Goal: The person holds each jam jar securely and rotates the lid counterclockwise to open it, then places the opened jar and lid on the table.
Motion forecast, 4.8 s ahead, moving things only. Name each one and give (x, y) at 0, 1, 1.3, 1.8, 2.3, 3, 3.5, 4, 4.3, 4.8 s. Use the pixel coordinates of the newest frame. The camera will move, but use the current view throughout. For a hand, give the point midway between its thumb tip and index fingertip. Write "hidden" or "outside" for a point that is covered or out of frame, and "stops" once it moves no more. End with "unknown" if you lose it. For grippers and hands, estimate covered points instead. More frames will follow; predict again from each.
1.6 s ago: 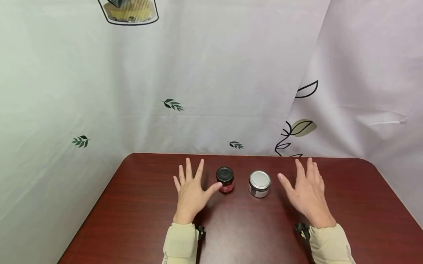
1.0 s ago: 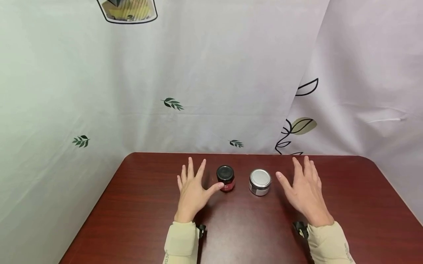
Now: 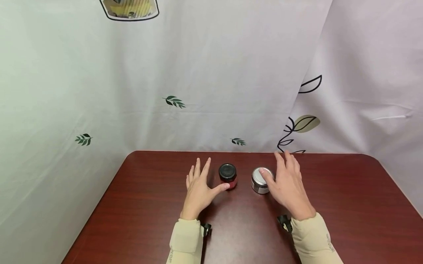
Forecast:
left hand: (216, 173) (219, 174) (220, 175) stops
right hand: (268, 161) (245, 163) (240, 164) (232, 165) (228, 167) (225, 168) stops

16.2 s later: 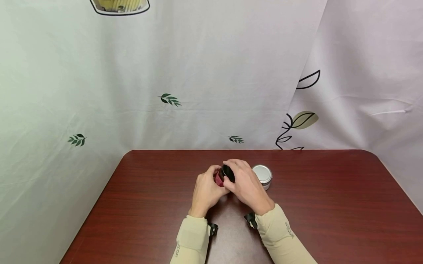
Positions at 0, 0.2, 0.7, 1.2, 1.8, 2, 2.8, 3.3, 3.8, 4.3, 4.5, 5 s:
black jar lid with white underside: (228, 173) (228, 173) (228, 173) (228, 173) (228, 173) (228, 173) (228, 169) (229, 167) (232, 166) (234, 165) stops
left hand: (223, 177) (223, 177) (223, 177) (223, 177) (223, 177) (223, 176) (221, 174) (220, 176) (218, 176) (216, 174) stops
right hand: (222, 172) (222, 172) (222, 172) (223, 173) (222, 173) (223, 173) (221, 169) (223, 166) (224, 165) (226, 163) stops

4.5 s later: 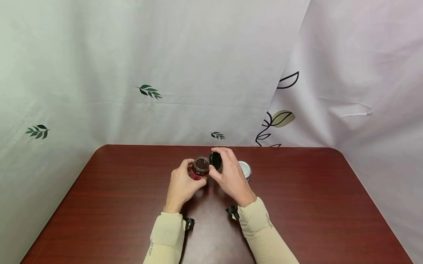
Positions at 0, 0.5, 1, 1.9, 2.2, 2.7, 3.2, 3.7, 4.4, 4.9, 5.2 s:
black jar lid with white underside: (216, 161) (217, 159) (218, 160) (216, 160) (216, 161) (216, 163) (213, 167) (213, 169) (211, 171) stops
right hand: (208, 158) (209, 157) (210, 157) (210, 160) (211, 160) (210, 162) (209, 165) (208, 168) (208, 170) stops

